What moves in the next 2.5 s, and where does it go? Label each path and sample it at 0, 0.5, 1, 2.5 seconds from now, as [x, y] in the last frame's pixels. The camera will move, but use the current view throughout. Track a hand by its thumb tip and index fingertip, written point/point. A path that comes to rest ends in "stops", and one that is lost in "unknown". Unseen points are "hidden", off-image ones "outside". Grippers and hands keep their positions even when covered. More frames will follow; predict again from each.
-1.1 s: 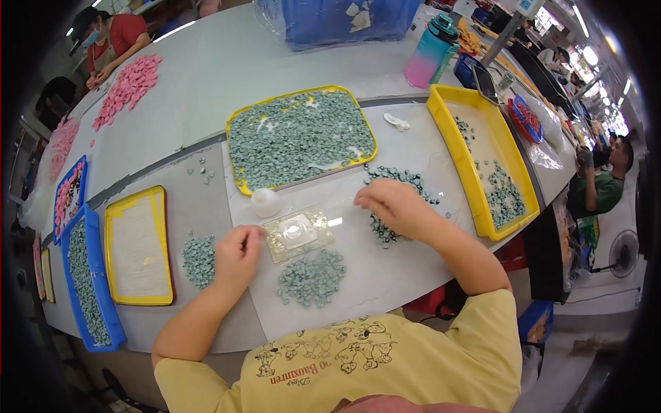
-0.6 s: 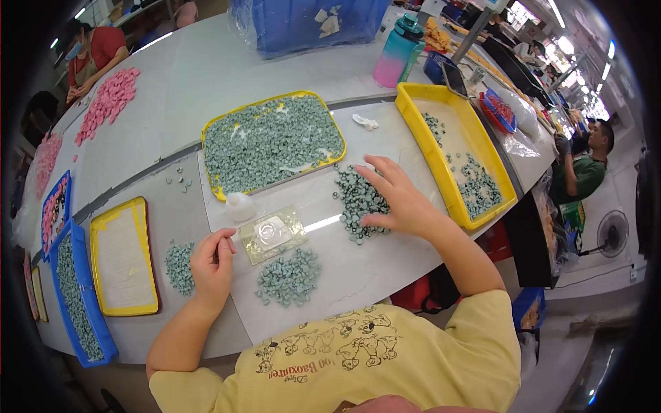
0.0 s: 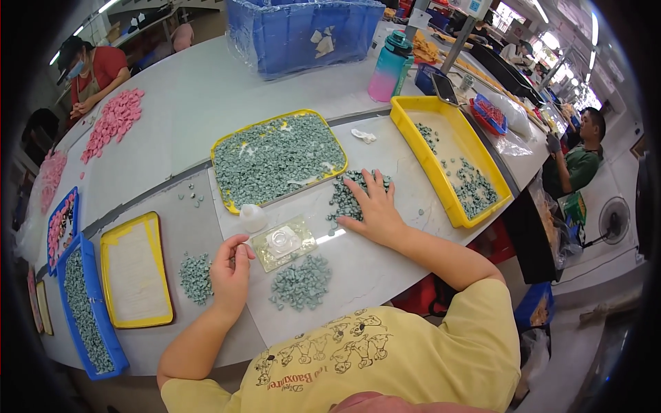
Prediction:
left hand: [243, 249]/[248, 241] [243, 228]/[249, 226] [232, 249]/[239, 242] [220, 237]/[224, 235]
right hand: [346, 222]/[353, 180] [367, 200]/[376, 176] [299, 218]/[290, 207] [254, 231]/[240, 220]

